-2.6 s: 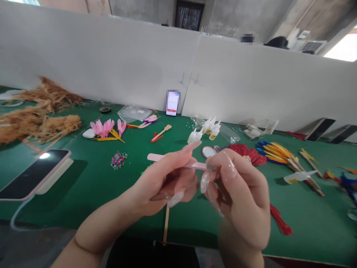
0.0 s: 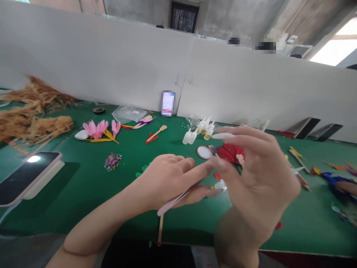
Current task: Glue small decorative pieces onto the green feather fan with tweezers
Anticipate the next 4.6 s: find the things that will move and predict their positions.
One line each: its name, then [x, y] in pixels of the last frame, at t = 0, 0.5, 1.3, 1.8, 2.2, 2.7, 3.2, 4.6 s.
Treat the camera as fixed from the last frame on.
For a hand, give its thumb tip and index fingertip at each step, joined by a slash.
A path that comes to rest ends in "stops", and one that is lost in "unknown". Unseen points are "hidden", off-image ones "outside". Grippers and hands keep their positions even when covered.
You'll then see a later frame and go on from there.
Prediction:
pink tweezers: [180, 197] [183, 200] [184, 236] outside outside outside outside outside
left hand: [218, 192]/[212, 165] [210, 181]/[214, 165] [223, 222]/[228, 189] outside/[223, 260] outside outside outside outside
right hand: [211, 158]/[215, 149] [214, 152]/[212, 147] [284, 188]/[300, 188] unknown

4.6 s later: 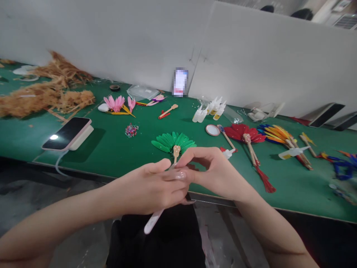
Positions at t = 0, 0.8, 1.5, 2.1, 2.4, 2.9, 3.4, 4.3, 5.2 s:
pink tweezers: [158, 211] [134, 225] [133, 158] [142, 161] [150, 168] [145, 163] [139, 164] [224, 116] [225, 115]
left hand: [176, 190]/[179, 190] [168, 211]/[176, 196] [130, 147]/[141, 128] [133, 148]/[150, 133] [139, 151]/[158, 138] [140, 148]/[154, 132] [155, 154]/[151, 157] [231, 120]/[230, 118] [230, 117]/[230, 114]
right hand: [173, 176]/[176, 172] [196, 151]/[199, 154] [192, 163]/[198, 156] [175, 168]/[174, 163] [155, 173]/[156, 176] [184, 163]/[182, 166] [253, 163]/[250, 163] [247, 140]/[244, 141] [245, 137]/[242, 138]

